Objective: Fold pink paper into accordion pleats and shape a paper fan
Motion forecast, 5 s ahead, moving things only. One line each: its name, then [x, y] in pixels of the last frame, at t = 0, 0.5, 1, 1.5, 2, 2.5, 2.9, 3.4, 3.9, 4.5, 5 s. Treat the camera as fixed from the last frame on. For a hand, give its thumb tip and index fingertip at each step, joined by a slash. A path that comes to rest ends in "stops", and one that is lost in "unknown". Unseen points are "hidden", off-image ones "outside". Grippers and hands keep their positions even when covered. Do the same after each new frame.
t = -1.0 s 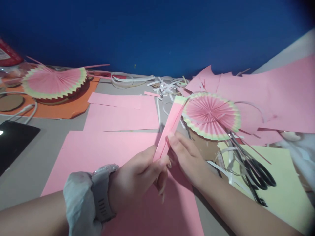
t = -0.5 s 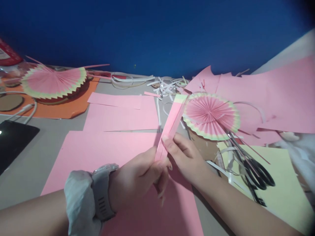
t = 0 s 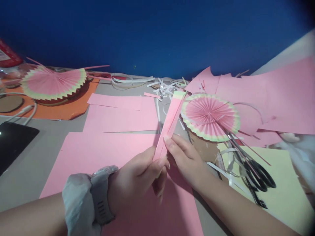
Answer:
pink pleated paper with green edges: [168, 128] [171, 128] [168, 126] [175, 124] [164, 122] [168, 122] [172, 119] [160, 122] [168, 119] [153, 120] [163, 106]
left hand: [165, 154]/[165, 177] [172, 159]/[168, 191] [167, 156]/[164, 183] [167, 159]/[162, 187] [165, 158]/[162, 185] [170, 159]/[164, 181] [169, 160]/[165, 174] [169, 161]/[160, 185] [170, 161]/[166, 179] [159, 152]/[158, 178] [160, 145]/[157, 154]
right hand: [165, 136]/[167, 153] [167, 137]/[169, 154] [163, 136]/[165, 150] [167, 138]/[169, 152] [162, 140]/[170, 158] [165, 139]/[168, 156] [164, 140]/[168, 156] [161, 143]/[170, 160] [161, 144]/[168, 160] [159, 148]/[166, 156] [160, 150]/[161, 153]

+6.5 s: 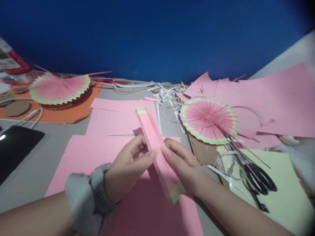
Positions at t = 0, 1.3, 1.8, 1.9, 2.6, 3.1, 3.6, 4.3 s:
pink pleated paper with green edges: [158, 151] [162, 163] [158, 166] [158, 164] [163, 153] [165, 151] [156, 130] [165, 136]
left hand: [157, 144]/[155, 149] [155, 142]/[159, 139] [161, 147]/[168, 150] [166, 155]/[169, 146] [157, 143]/[157, 132] [150, 135]/[141, 150] [130, 108]/[129, 120] [139, 126]/[136, 122]
right hand: [162, 147]/[170, 162] [162, 151]/[160, 154] [153, 176]/[155, 163] [151, 177]/[154, 164] [170, 139]/[165, 145] [180, 133]/[174, 140] [188, 128]/[182, 132] unknown

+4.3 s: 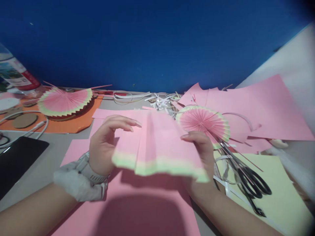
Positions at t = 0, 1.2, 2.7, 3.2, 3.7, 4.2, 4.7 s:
pink pleated paper with green edges: [158, 143] [147, 145] [150, 150] [148, 152] [154, 146] [152, 144] [140, 141]
left hand: [136, 135]/[133, 131] [150, 145]/[146, 124] [150, 143]/[151, 127] [148, 141]/[151, 128] [140, 131]/[144, 131] [128, 120]/[137, 123] [126, 119]/[131, 124]

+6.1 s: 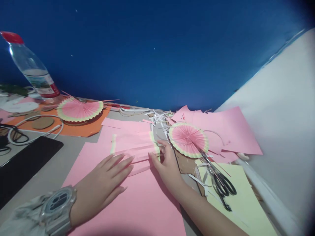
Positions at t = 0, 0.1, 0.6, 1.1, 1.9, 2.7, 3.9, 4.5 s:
pink pleated paper with green edges: [135, 149] [135, 150] [130, 146] [133, 153] [134, 152] [135, 151] [130, 176] [130, 156]
left hand: [124, 184]/[135, 169] [121, 180]/[129, 169] [116, 168]/[122, 165] [119, 173]/[121, 171] [118, 168]/[110, 171] [120, 172]/[126, 168] [117, 168]/[118, 170] [109, 167]/[118, 165]
right hand: [154, 152]/[158, 142] [151, 155]/[155, 142] [152, 159]/[154, 148] [142, 171]/[143, 171] [146, 166]/[149, 169] [147, 174]/[140, 171] [150, 179]/[153, 181] [152, 170]/[146, 162]

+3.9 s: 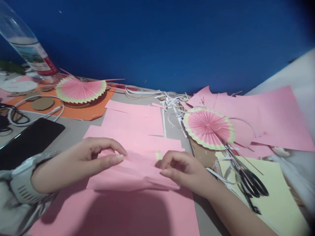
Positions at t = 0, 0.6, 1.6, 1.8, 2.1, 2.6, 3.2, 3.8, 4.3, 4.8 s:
pink pleated paper with green edges: [138, 167] [137, 144] [139, 162] [140, 170] [141, 175] [141, 178] [140, 179] [141, 182] [140, 178] [139, 173]
left hand: [122, 158]/[123, 159] [113, 156]/[123, 154] [122, 157]/[124, 149] [127, 160]/[127, 153] [129, 164]/[127, 165] [128, 161]/[135, 163] [131, 161]/[133, 163] [132, 161]/[134, 164] [123, 157]/[121, 158] [115, 150]/[117, 150]
right hand: [162, 173]/[164, 174] [164, 162]/[157, 152] [161, 155]/[161, 161] [158, 162]/[155, 163] [160, 163]/[156, 149] [156, 166]/[151, 163] [152, 165]/[152, 165] [150, 165]/[151, 167] [160, 157]/[160, 161] [165, 152]/[163, 154]

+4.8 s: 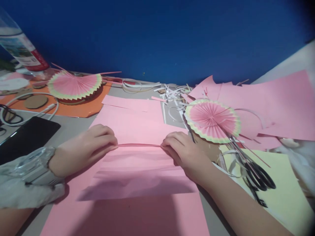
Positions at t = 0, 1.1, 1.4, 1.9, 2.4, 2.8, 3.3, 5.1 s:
pink pleated paper with green edges: [139, 170] [138, 168] [138, 170] [138, 175] [134, 168] [135, 167] [137, 171] [145, 157]
left hand: [113, 147]/[115, 147] [111, 142]/[112, 142] [109, 143]/[112, 145] [116, 150]/[114, 144] [105, 144]/[116, 141] [117, 146]/[118, 139] [121, 153]/[123, 151] [82, 178]/[108, 176]
right hand: [166, 147]/[163, 150] [169, 146]/[165, 149] [172, 149]/[167, 154] [165, 145]/[166, 149] [164, 145]/[166, 148] [168, 147]/[167, 147] [162, 155]/[160, 150] [187, 189]/[173, 192]

